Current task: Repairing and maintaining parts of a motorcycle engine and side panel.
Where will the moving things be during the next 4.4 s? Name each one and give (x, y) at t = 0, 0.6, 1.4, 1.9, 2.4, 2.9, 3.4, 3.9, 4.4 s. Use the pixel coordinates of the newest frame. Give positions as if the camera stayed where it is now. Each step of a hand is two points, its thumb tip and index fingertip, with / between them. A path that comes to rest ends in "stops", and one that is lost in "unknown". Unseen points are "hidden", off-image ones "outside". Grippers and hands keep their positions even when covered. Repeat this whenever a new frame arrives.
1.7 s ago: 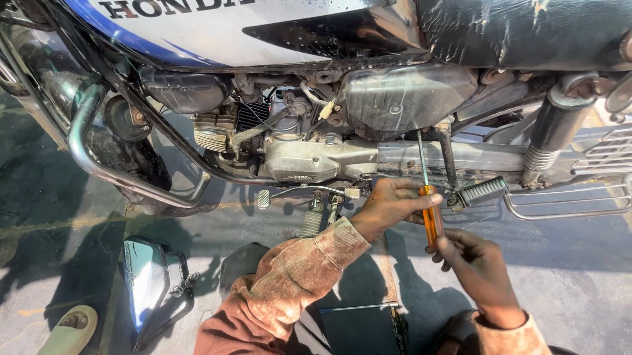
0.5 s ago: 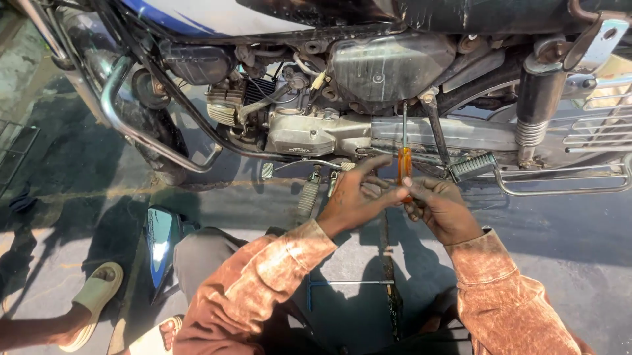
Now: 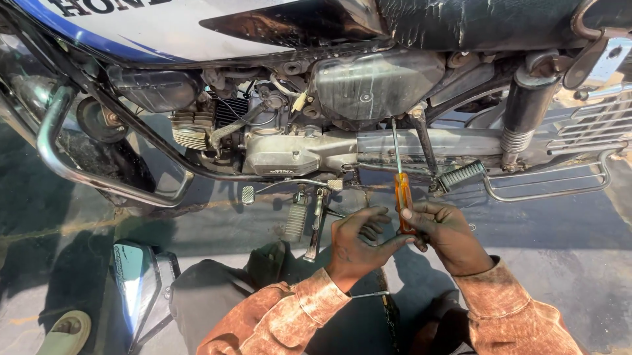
orange-handled screwdriver: (401, 179) (397, 183) (398, 183) (388, 183) (397, 182) stops
right hand: (408, 213)/(400, 216) (415, 213)/(400, 219) (422, 207)/(398, 209) (408, 205)/(394, 207) (415, 206)/(401, 203) (412, 204)/(402, 200) (417, 204)/(394, 202) (414, 206)/(401, 200) (421, 203)/(400, 195)

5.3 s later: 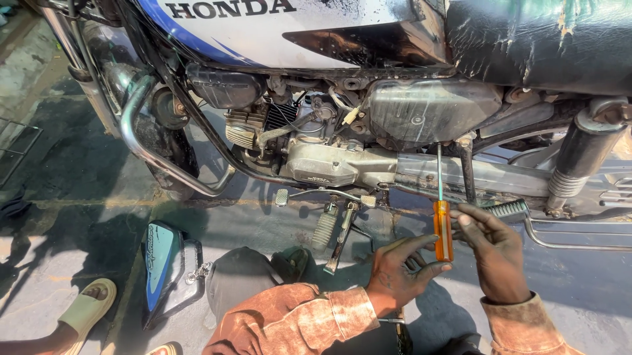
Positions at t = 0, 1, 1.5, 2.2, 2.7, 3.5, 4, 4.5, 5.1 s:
orange-handled screwdriver: (441, 205) (437, 202) (442, 204) (442, 207) (442, 206) (441, 206) (482, 209) (477, 183) (481, 174)
left hand: (448, 270)/(434, 235) (442, 261)/(431, 244) (448, 266)/(432, 232) (447, 270)/(429, 231) (445, 269)/(430, 233) (444, 268)/(430, 232) (466, 288)/(456, 234) (459, 250)/(460, 214) (460, 238)/(459, 206)
right hand: (461, 223)/(456, 210) (465, 225)/(437, 223) (449, 234)/(442, 222) (459, 230)/(441, 220) (450, 229)/(443, 217) (448, 231)/(438, 222) (475, 243)/(467, 227) (469, 210)/(479, 187) (471, 203)/(478, 180)

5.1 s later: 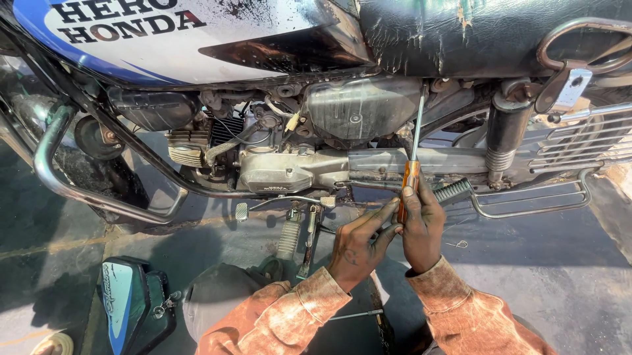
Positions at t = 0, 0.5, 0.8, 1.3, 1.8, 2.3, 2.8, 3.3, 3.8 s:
orange-handled screwdriver: (413, 164) (414, 163) (419, 161) (448, 148) (462, 147) (446, 122) (441, 124) (451, 139) (443, 140)
left hand: (401, 228)/(396, 198) (404, 231)/(399, 202) (410, 234)/(401, 199) (418, 245)/(407, 205) (439, 243)/(429, 198) (470, 187)/(473, 173) (484, 173)/(461, 174) (447, 175)/(448, 137) (440, 153)/(455, 166)
right hand: (408, 193)/(413, 168) (407, 192)/(419, 164) (421, 187)/(416, 165) (473, 164)/(445, 156) (509, 147)/(495, 144) (526, 152)/(491, 138) (480, 139)/(467, 138) (491, 142)/(489, 135) (464, 164)/(471, 151)

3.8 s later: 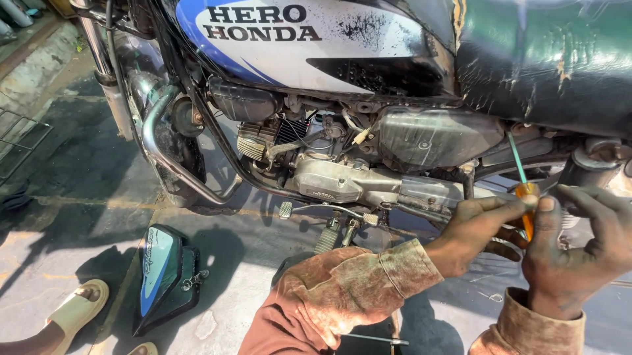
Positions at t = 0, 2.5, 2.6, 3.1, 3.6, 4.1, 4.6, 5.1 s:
orange-handled screwdriver: (525, 187) (510, 193) (505, 198) (536, 197) (545, 186) (503, 194) (511, 198) (525, 199)
right hand: (548, 216)/(558, 205) (511, 252)/(546, 238) (512, 254)/(543, 239) (545, 267)/(580, 255) (552, 253)/(587, 246) (496, 256)/(531, 246) (525, 273)/(551, 258) (539, 274)/(563, 258)

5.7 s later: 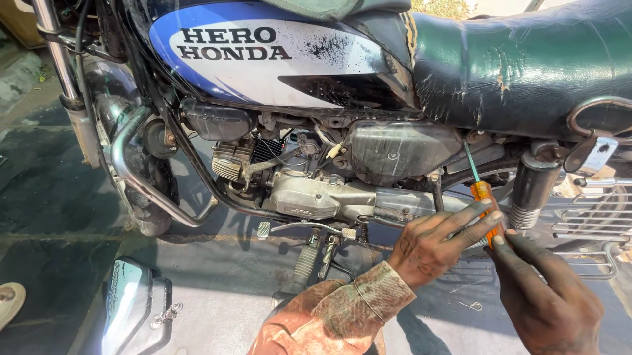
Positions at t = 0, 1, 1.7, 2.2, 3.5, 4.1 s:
left hand: (472, 234)/(497, 214) (476, 228)/(492, 209) (480, 222)/(488, 233) (475, 220)/(488, 232) (481, 222)/(490, 235) (486, 223)/(495, 235)
right hand: (499, 260)/(501, 239) (494, 255)/(517, 230) (494, 251)/(499, 228) (487, 248)/(509, 228) (490, 247)/(519, 225) (502, 251)/(517, 229)

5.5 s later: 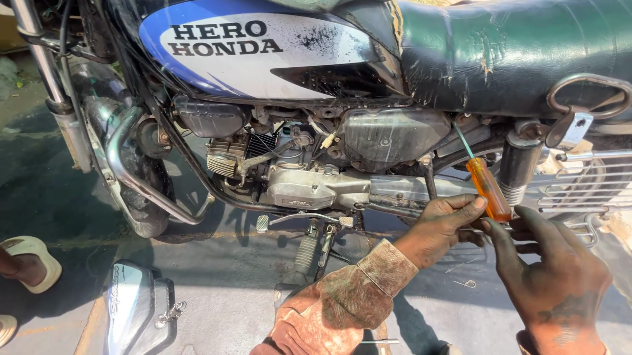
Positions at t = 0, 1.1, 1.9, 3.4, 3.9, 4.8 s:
right hand: (495, 229)/(516, 210) (493, 231)/(519, 207) (499, 227)/(513, 210) (490, 232)/(514, 209) (503, 226)/(501, 213) (502, 226)/(504, 215)

